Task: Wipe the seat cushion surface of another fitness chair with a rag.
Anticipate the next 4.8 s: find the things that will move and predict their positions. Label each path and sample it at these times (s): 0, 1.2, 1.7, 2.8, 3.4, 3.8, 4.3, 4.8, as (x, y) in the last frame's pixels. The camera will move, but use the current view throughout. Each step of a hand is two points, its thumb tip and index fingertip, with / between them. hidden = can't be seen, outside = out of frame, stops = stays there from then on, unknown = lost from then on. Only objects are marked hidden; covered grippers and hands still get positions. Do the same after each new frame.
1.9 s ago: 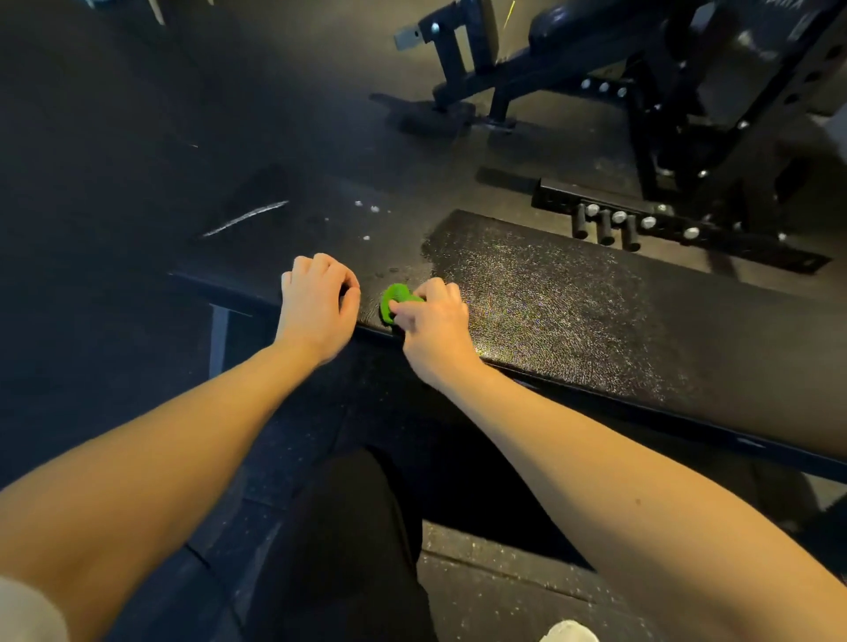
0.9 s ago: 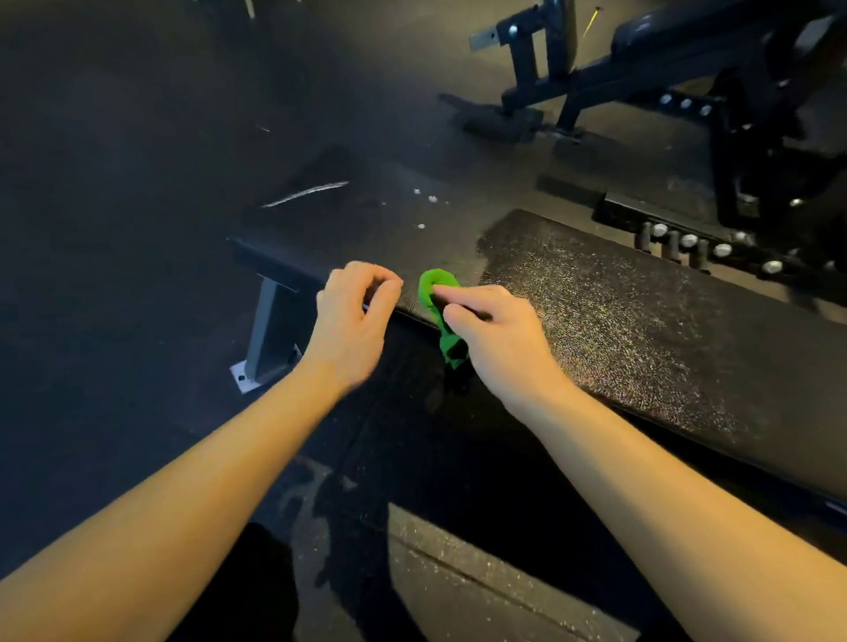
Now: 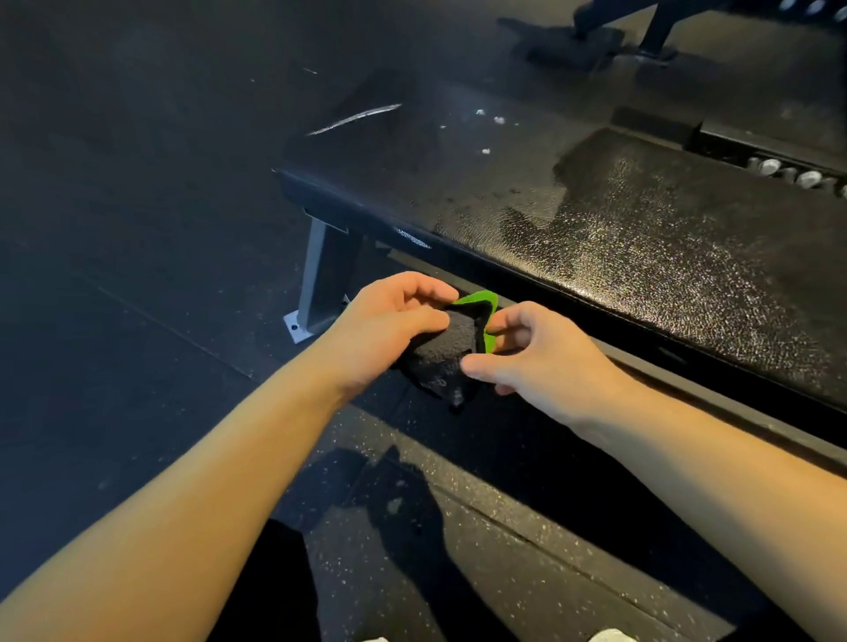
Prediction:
gray and green rag: (447, 347) (418, 394) (423, 393) (411, 349) (432, 371) (425, 340) (532, 246) (540, 240)
left hand: (441, 320)/(455, 300) (450, 352)/(424, 358) (441, 336)/(432, 296) (365, 338)/(371, 303) (430, 333)/(401, 352) (417, 319)/(421, 309) (423, 229)/(428, 202) (457, 213)/(436, 188)
right hand: (461, 365)/(483, 333) (463, 368)/(484, 385) (473, 363)/(439, 397) (438, 375)/(457, 340) (455, 339)/(449, 354) (471, 333)/(465, 324) (542, 196)/(560, 213) (553, 259)/(547, 257)

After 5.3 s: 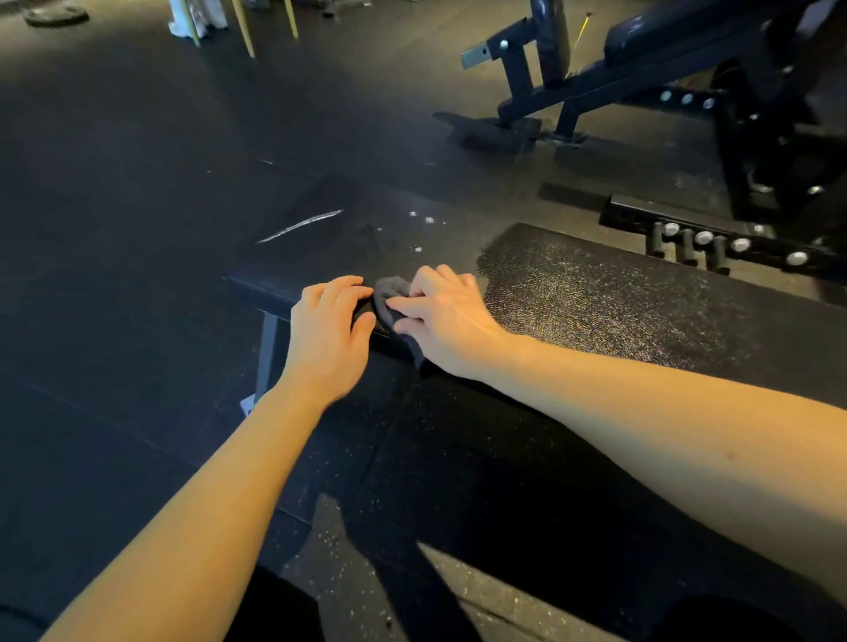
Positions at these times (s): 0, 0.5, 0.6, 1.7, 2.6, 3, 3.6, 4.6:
gray and green rag: (396, 310) (473, 333) (469, 338) (473, 259) (472, 261) (452, 236) (428, 249) (428, 198)
left hand: (366, 312)/(366, 288) (380, 298)/(376, 277) (378, 299)/(374, 281) (410, 288)/(395, 259) (396, 292)/(383, 257) (382, 301)/(367, 262) (378, 300)/(365, 261) (373, 305)/(352, 260)
right hand: (395, 316)/(388, 306) (473, 350)/(474, 326) (479, 357)/(472, 324) (475, 262)/(477, 253) (472, 271)/(471, 249) (456, 252)/(465, 256) (433, 263)/(439, 260) (431, 207)/(432, 212)

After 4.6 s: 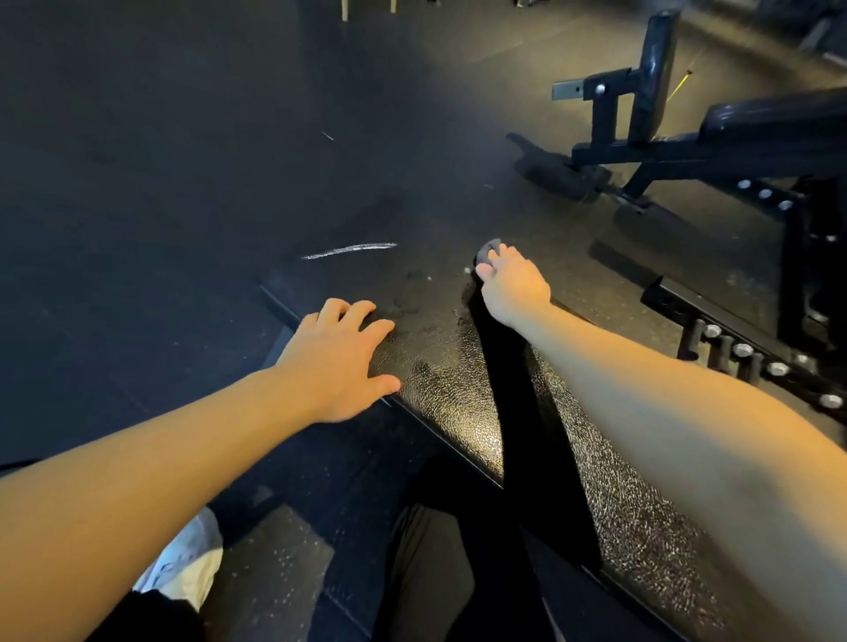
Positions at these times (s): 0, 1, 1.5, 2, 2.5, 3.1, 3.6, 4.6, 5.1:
gray and green rag: (487, 255) (472, 291) (441, 318) (385, 349) (388, 365) (428, 271) (451, 242) (390, 275) (357, 295)
left hand: (404, 373)/(394, 311) (390, 371)/(392, 315) (363, 346)/(356, 296) (353, 339)/(344, 294) (329, 326)/(323, 290) (326, 323)/(315, 290) (343, 327)/(319, 286) stops
right hand: (488, 268)/(486, 269) (475, 315)/(478, 302) (441, 345)/(449, 329) (387, 372)/(392, 340) (392, 398)/(394, 364) (433, 290)/(440, 281) (452, 258)/(454, 250) (398, 296)/(400, 278) (364, 321)/(364, 298)

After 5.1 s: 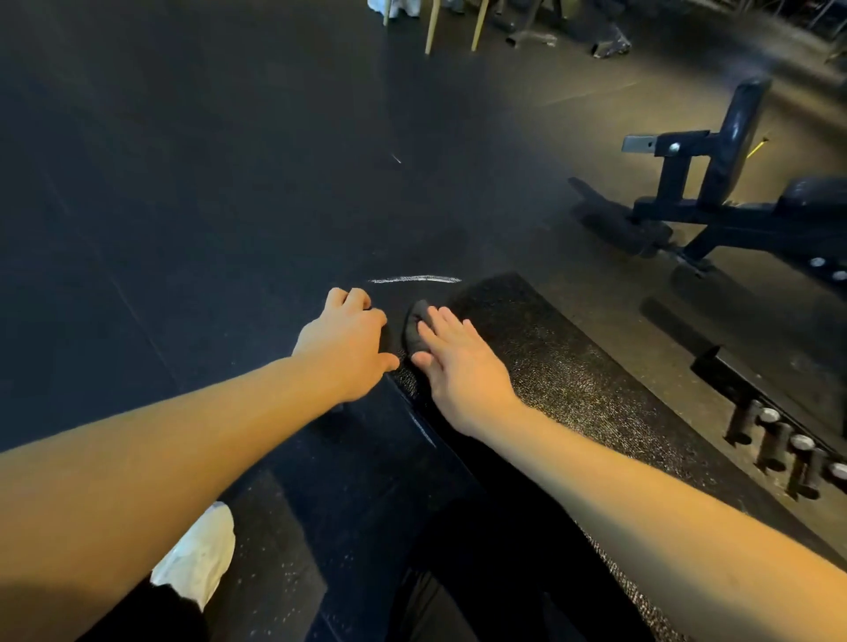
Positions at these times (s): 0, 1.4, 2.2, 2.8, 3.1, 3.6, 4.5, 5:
gray and green rag: (417, 326) (467, 231) (405, 242) (395, 253) (419, 306) (385, 282) (387, 319) (393, 345)
left hand: (398, 353)/(380, 317) (394, 343)/(365, 305) (394, 340)/(355, 303) (382, 341)/(359, 316) (379, 339)/(358, 310) (379, 344)/(347, 295) (372, 335)/(335, 293) (360, 332)/(336, 296)
right hand: (420, 354)/(422, 329) (474, 246)/(467, 244) (406, 253)/(411, 237) (399, 264)/(399, 246) (428, 330)/(420, 309) (393, 301)/(387, 277) (400, 336)/(390, 308) (403, 372)/(387, 338)

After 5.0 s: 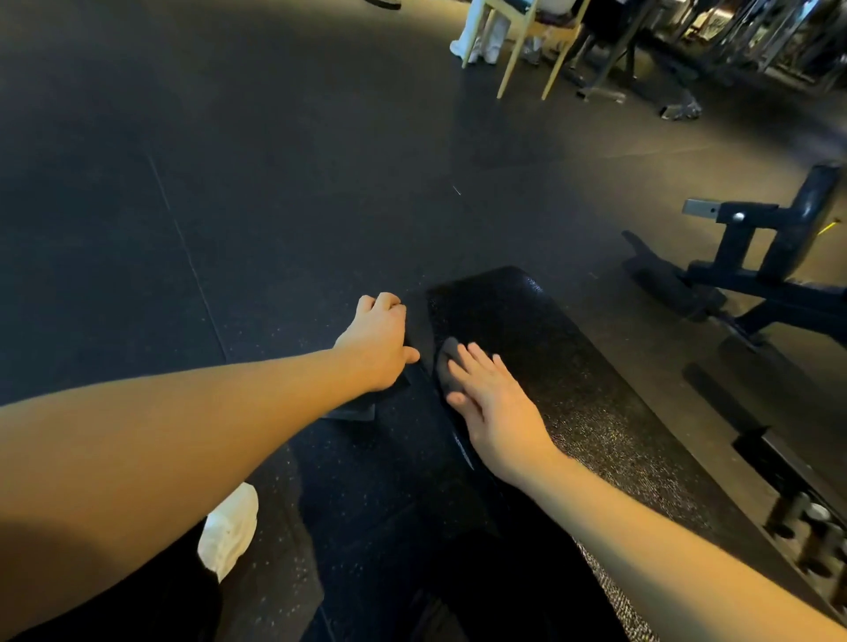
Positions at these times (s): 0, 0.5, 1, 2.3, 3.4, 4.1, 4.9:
gray and green rag: (449, 364) (440, 323) (445, 329) (442, 292) (428, 303) (494, 365) (661, 402)
left hand: (418, 347)/(399, 310) (399, 314)/(396, 287) (460, 302)/(438, 300) (436, 286)/(440, 283) (426, 306)/(418, 299) (487, 356)/(521, 347) (654, 394)/(658, 372)
right hand: (455, 391)/(443, 357) (447, 331)/(439, 317) (466, 319)/(441, 304) (455, 368)/(460, 341) (459, 370)/(461, 345) (538, 339)/(516, 349) (674, 412)/(673, 384)

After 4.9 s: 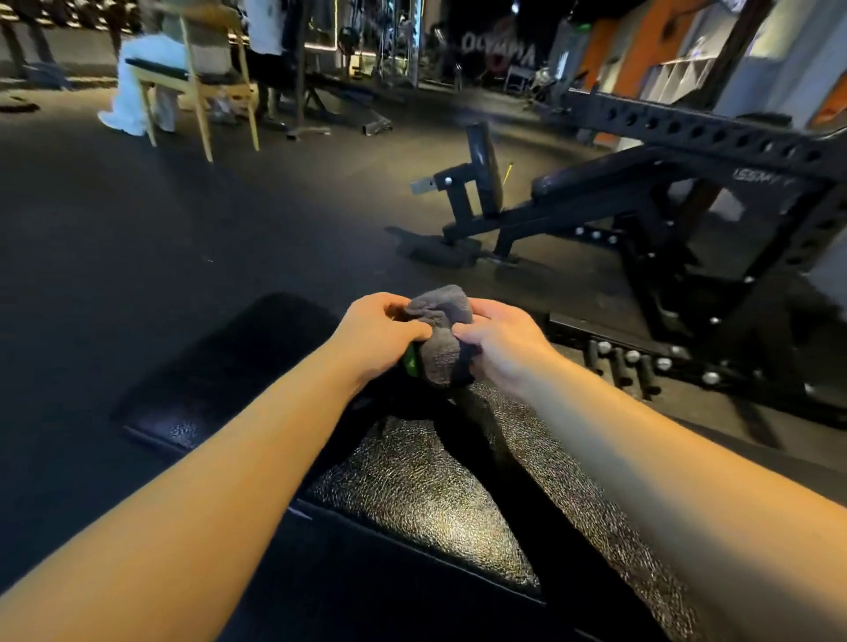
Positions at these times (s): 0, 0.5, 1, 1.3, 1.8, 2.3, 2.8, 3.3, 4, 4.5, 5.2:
gray and green rag: (439, 334) (664, 394) outside outside outside outside outside outside outside outside outside
left hand: (427, 330)/(422, 311) (653, 375)/(654, 375) outside outside outside outside outside outside outside outside outside
right hand: (454, 336)/(440, 314) (678, 384)/(667, 376) outside outside outside outside outside outside outside outside outside

